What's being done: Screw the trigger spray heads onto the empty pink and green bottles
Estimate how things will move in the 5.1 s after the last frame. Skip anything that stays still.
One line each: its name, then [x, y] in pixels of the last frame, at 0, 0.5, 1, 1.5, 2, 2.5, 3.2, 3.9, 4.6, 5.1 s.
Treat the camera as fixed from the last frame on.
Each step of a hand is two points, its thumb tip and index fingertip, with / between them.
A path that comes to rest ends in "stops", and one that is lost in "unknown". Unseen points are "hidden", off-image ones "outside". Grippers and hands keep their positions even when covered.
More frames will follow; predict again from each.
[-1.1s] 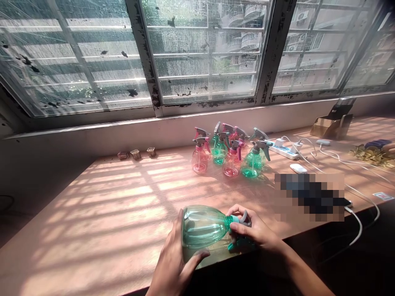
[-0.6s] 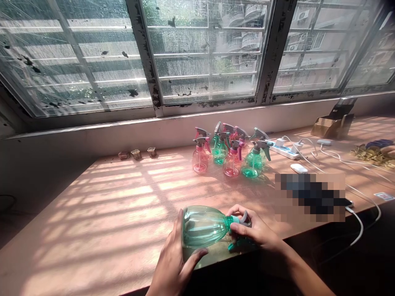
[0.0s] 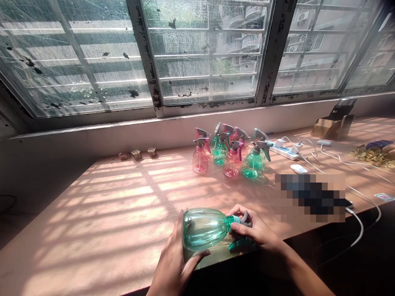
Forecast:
green spray bottle with grey trigger head: [209, 228] [209, 227] [208, 226] [209, 224] [209, 225] [209, 225] [209, 222] [208, 222] [209, 219] [209, 219]
left hand: [198, 246]/[185, 212] [197, 244]/[184, 212] [197, 243]/[182, 210] [192, 240]/[183, 211] [194, 241]/[185, 211] [194, 241]/[186, 212] [192, 240]/[183, 212] [193, 240]/[185, 213] [188, 237]/[187, 214] [188, 237]/[186, 215]

